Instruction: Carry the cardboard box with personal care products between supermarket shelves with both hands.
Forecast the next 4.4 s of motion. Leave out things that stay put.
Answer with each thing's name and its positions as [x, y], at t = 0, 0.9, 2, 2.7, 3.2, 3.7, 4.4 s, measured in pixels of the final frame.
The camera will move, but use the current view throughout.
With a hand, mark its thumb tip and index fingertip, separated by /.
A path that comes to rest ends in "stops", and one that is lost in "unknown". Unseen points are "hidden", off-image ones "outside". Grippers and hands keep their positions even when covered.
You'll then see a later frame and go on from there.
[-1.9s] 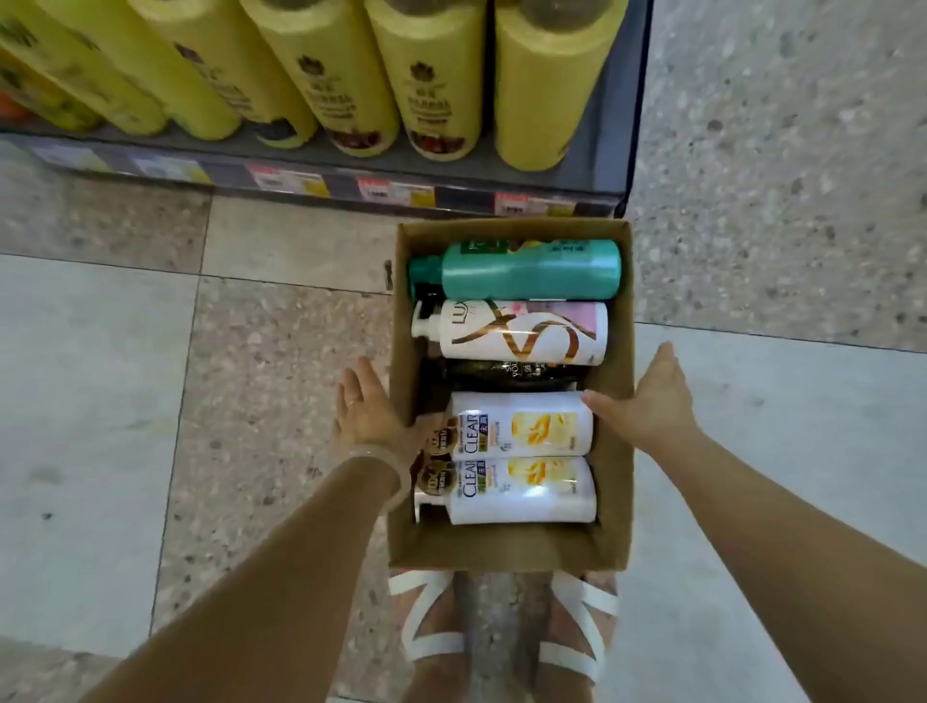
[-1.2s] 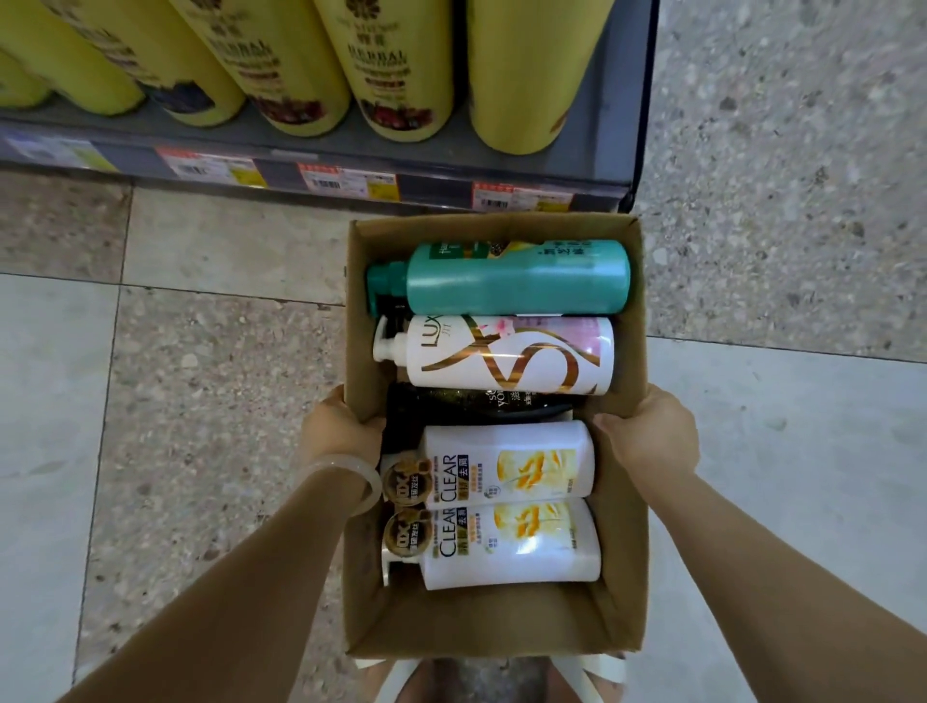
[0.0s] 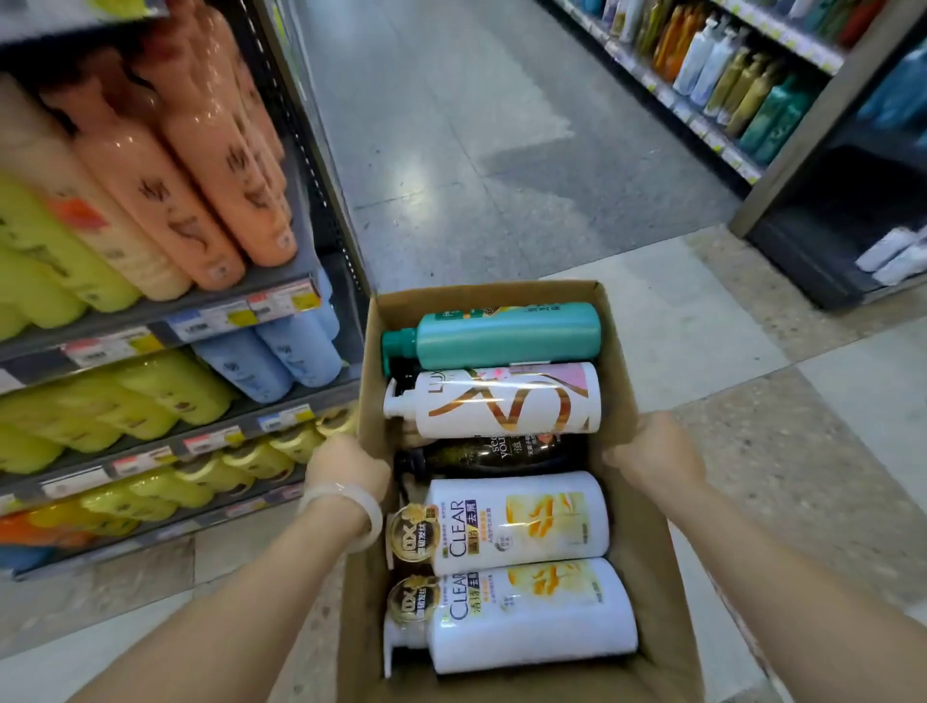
open cardboard box: [510, 500] [562, 110] outside outside outside outside [339, 10]
green Hazeline pump bottle: [501, 336] [568, 12] outside outside outside outside outside
white and pink LUX pump bottle: [501, 401] [564, 58] outside outside outside outside outside
white and yellow CLEAR pump bottle: [510, 522] [565, 137] outside outside outside outside [343, 16]
white and yellow CLEAR pump bottle: [521, 616] [566, 177] hidden outside outside [361, 15] [351, 35]
left hand: [370, 463]/[370, 467] [462, 79]/[464, 72] outside outside outside outside [312, 13]/[311, 16]
right hand: [614, 454]/[626, 457] [648, 97]/[661, 96] outside outside outside outside [360, 5]/[360, 1]

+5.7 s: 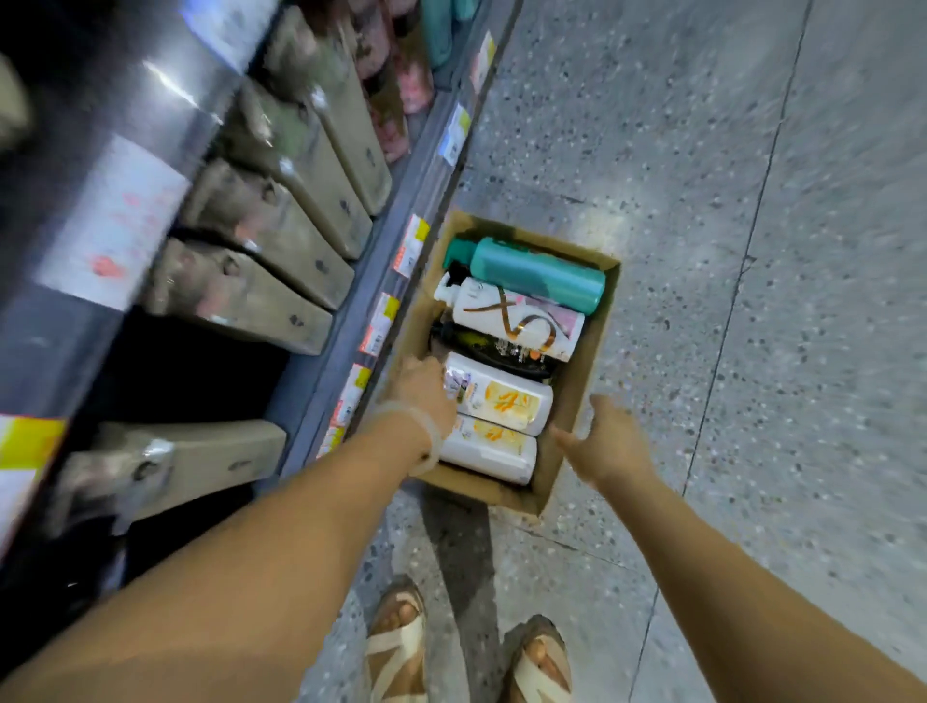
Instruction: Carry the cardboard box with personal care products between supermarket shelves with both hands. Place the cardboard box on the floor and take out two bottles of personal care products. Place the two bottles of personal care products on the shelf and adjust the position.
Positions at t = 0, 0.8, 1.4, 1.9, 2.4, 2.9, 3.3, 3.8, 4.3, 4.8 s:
green Hazeline pump bottle: [532, 274] [532, 274] [532, 274] [524, 295] [524, 295] [522, 134] hidden hidden hidden hidden
white and pink LUX pump bottle: [514, 317] [514, 317] [514, 317] [504, 341] [500, 341] [458, 210] hidden hidden hidden hidden
left hand: [452, 395]/[437, 375] [517, 320]/[467, 324] [523, 290]/[496, 338] [519, 331]/[496, 346] [524, 326]/[487, 348] [526, 186]/[453, 221] unknown
right hand: [552, 427]/[582, 401] [599, 271]/[600, 246] [525, 268]/[536, 257] [521, 318]/[527, 275] [514, 326]/[526, 283] [501, 197]/[526, 143] unknown

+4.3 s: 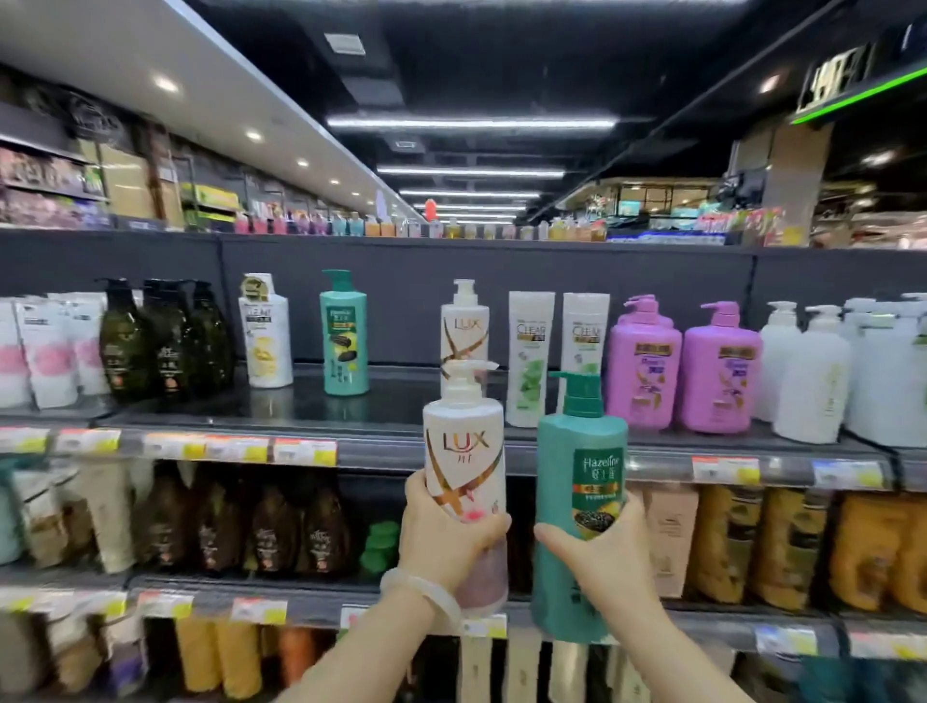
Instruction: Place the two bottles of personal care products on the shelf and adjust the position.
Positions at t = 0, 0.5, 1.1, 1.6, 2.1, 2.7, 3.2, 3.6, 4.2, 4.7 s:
green Hazeline pump bottle: [579, 519] [324, 443] [301, 348] [328, 353] [329, 348] stops
white and pink LUX pump bottle: [465, 502] [198, 445] [179, 359] [231, 342] [230, 348] [245, 345] [359, 356] [399, 358] [407, 359] [412, 359]
white and pink LUX pump bottle: [465, 341] [465, 341] [465, 341] [465, 341] [465, 341] [465, 341] [465, 341] [465, 341] [467, 362] [471, 364]
left hand: [507, 520]/[452, 477] [238, 458]/[200, 427] [213, 372]/[179, 345] [259, 353]/[236, 330] [254, 358]/[235, 335] [267, 355]/[253, 330] [380, 368]/[363, 344] [421, 368]/[396, 343] [422, 389]/[399, 344] [423, 393]/[405, 354]
right hand: [533, 535]/[590, 494] [276, 455]/[340, 426] [268, 357]/[317, 338] [298, 361]/[345, 345] [300, 357]/[347, 343] [308, 353]/[369, 334] [412, 381]/[437, 367] [440, 382]/[473, 366] [430, 395]/[489, 365] [440, 398]/[490, 368]

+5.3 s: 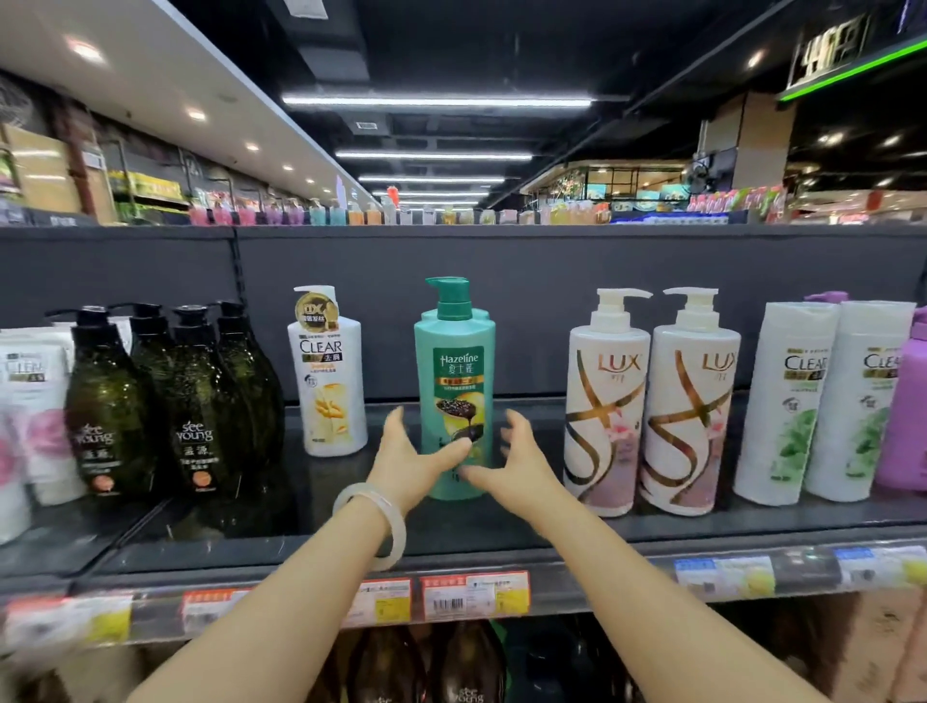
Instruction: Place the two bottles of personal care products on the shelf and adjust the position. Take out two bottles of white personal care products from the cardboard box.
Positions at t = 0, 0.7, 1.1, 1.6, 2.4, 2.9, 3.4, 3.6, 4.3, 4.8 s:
green Hazeline pump bottle: [456, 401] [470, 406] stops
left hand: [470, 441]/[403, 403] [469, 463]/[440, 422] [464, 462]/[439, 422] [465, 463]/[441, 422] [521, 497]/[505, 446] outside outside outside outside outside
right hand: [456, 469]/[501, 404] [462, 479]/[496, 419] [457, 480]/[499, 421] [461, 482]/[501, 424] [533, 491]/[571, 436] outside outside outside outside outside

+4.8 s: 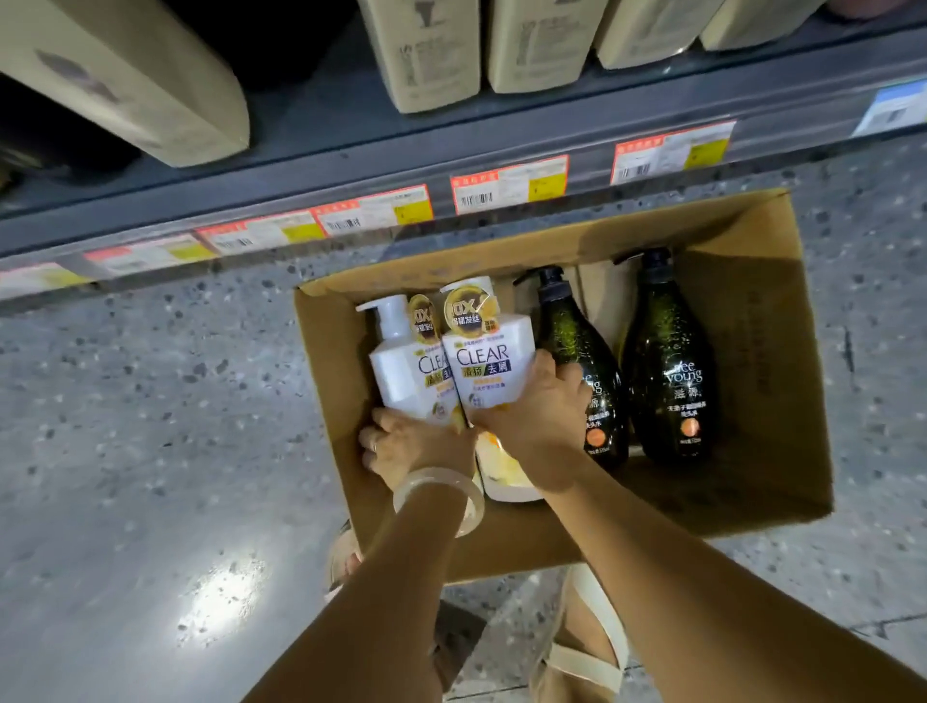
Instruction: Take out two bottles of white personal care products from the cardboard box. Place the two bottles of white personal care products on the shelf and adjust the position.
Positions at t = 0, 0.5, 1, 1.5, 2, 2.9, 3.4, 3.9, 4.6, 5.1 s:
white and yellow CLEAR pump bottle: [500, 399] [495, 398] [519, 400] hidden hidden hidden hidden hidden hidden hidden
white and yellow CLEAR pump bottle: [422, 401] [424, 413] [432, 429] [772, 457] hidden hidden hidden hidden hidden hidden
left hand: [482, 411]/[392, 412] [465, 414]/[391, 407] [482, 445]/[401, 405] unknown

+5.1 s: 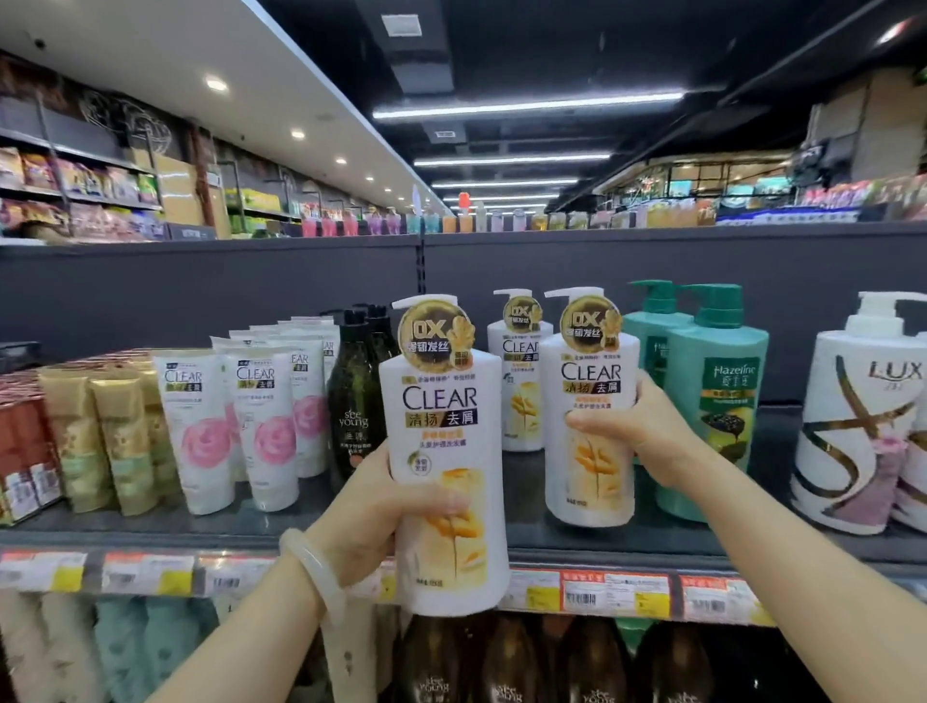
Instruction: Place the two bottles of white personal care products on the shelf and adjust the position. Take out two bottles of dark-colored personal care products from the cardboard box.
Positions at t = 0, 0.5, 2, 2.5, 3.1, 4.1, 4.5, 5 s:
white and yellow CLEAR pump bottle: [589, 422] [594, 428] [607, 418] [607, 421] [611, 417] [610, 412] hidden hidden
white and yellow CLEAR pump bottle: [446, 475] [452, 451] [517, 422] [517, 419] [516, 417] [528, 414] hidden hidden
left hand: [464, 518]/[472, 457] [460, 493]/[479, 441] [540, 454]/[540, 407] [535, 471]/[498, 433] [535, 469]/[496, 429] outside outside outside
right hand: [568, 425]/[565, 387] [544, 469]/[660, 421] [565, 488]/[645, 448] [569, 478]/[644, 443] [573, 474]/[645, 446] outside outside outside

